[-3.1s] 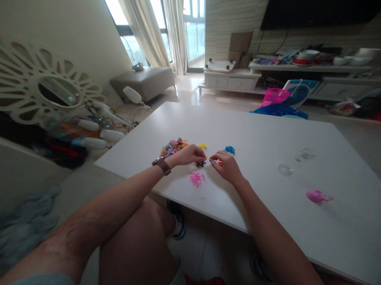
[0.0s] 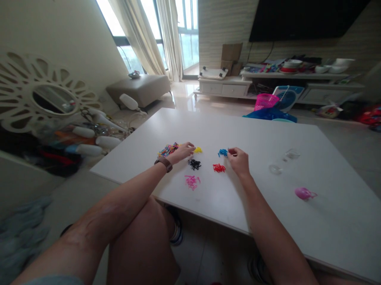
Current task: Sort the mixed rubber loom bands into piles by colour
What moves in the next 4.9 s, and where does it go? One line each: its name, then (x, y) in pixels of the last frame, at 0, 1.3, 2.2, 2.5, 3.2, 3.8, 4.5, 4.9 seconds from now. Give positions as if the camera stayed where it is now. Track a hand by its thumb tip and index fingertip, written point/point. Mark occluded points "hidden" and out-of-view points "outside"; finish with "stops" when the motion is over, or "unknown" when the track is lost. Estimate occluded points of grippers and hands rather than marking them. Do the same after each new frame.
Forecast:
left hand: (196, 149)/(195, 149) (180, 156)/(183, 152) (182, 152)/(181, 151) (182, 149)/(181, 151) (182, 151)/(181, 152) (181, 154)/(182, 155) (179, 159)/(180, 159) (182, 155)/(184, 155)
right hand: (228, 153)/(227, 152) (225, 155)/(223, 156) (224, 155)/(222, 156) (224, 155)/(222, 156) (223, 156)/(221, 157) (223, 156)/(221, 157) (223, 155)/(221, 156) (220, 156)/(218, 158)

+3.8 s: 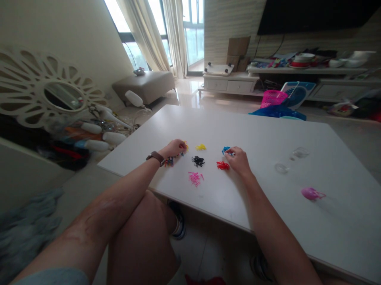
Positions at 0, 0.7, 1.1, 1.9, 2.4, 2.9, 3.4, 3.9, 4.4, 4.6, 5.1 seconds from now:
left hand: (184, 151)/(185, 152) (182, 156)/(184, 155) (185, 152)/(188, 152) (204, 163)/(205, 162) (203, 162)/(204, 161) (200, 157)/(200, 155) (203, 160)/(204, 158) (206, 160)/(206, 158) (203, 150)/(200, 149) (203, 147)/(200, 145) (205, 151)/(204, 147)
right hand: (227, 153)/(225, 154) (226, 153)/(224, 154) (224, 154)/(222, 155) (206, 163)/(205, 164) (207, 163)/(205, 166) (202, 175)/(201, 178) (206, 162)/(206, 162) (209, 160)/(209, 163) stops

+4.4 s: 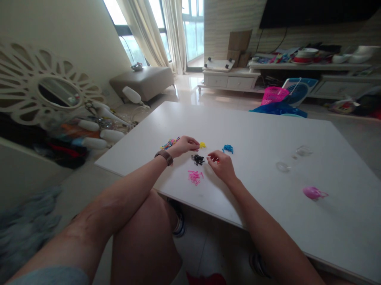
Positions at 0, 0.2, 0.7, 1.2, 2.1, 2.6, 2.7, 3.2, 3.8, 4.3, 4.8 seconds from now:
left hand: (203, 149)/(200, 147) (203, 145)/(199, 143) (205, 149)/(204, 146) (209, 159)/(211, 154) (189, 141)/(191, 139) (175, 150)/(176, 149) (175, 152)/(176, 150) (175, 153)/(175, 153) (177, 152)/(177, 152) (176, 155)/(178, 155) (182, 152)/(182, 151)
right hand: (208, 158)/(208, 158) (210, 159)/(208, 160) (210, 158)/(209, 160) (209, 158)/(208, 160) (232, 152)/(231, 151) (232, 151)/(230, 146) (231, 151)/(230, 146) (229, 151)/(229, 146) stops

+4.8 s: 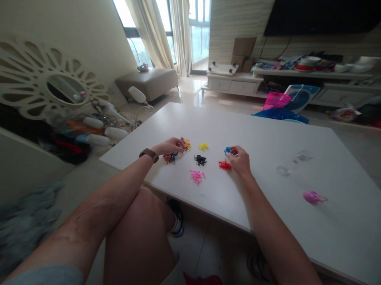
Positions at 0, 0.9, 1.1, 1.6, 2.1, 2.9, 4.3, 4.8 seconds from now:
yellow rubber loom band: hidden hidden (211, 156) (211, 156) (213, 155) (212, 152) (198, 144) (201, 144)
left hand: (185, 152)/(185, 151) (210, 157)/(210, 155) (211, 157)/(210, 155) (209, 155)/(208, 152) (209, 156)/(211, 155) (207, 150)/(206, 151) (197, 143)/(196, 145) (201, 145)/(202, 144)
right hand: (230, 153)/(229, 150) (212, 158)/(212, 159) (214, 157)/(213, 159) (216, 157)/(215, 159) (216, 158)/(215, 159) (219, 156)/(217, 157) (220, 153)/(219, 154) (218, 155)/(217, 157)

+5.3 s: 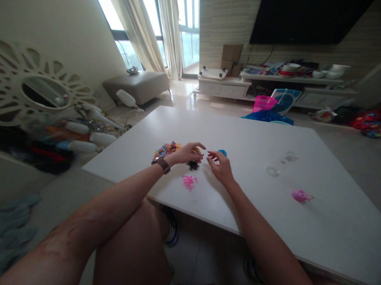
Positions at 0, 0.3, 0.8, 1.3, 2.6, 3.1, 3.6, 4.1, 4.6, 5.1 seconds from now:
black rubber loom band: hidden (206, 157) (208, 157) (208, 158) (191, 162) hidden hidden hidden hidden hidden
left hand: (203, 159)/(206, 151) (206, 162)/(208, 154) (202, 159)/(205, 158) (207, 162)/(206, 162) (189, 164)/(190, 163) (195, 162)/(198, 163) (203, 165)/(202, 158) (200, 163)/(200, 161) (201, 161)/(200, 162) (201, 159)/(200, 160)
right hand: (208, 158)/(206, 153) (207, 158)/(206, 158) (211, 156)/(210, 157) (210, 156)/(209, 158) (213, 154)/(213, 155) (208, 159)/(207, 159) (201, 163)/(201, 162) (205, 159)/(205, 160) stops

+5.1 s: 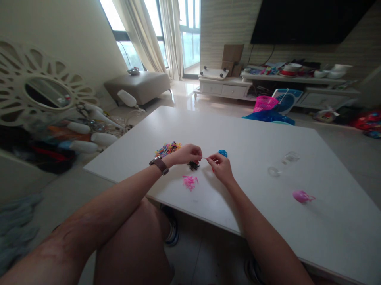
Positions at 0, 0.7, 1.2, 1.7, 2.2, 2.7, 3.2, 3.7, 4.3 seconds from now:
red rubber loom band: (205, 158) (206, 156) (222, 154) (220, 165) hidden hidden hidden hidden hidden
left hand: (202, 159)/(201, 160) (201, 158)/(200, 158) (198, 153)/(198, 153) (172, 144)/(171, 145) (172, 158)/(170, 158) (172, 155)/(173, 156) (172, 156)/(173, 156) (170, 149)/(171, 149) (170, 156)/(169, 156)
right hand: (207, 158)/(208, 161) (212, 157)/(212, 159) (222, 153)/(223, 155) (222, 165)/(222, 167) (223, 161)/(222, 162) (222, 161)/(221, 162) stops

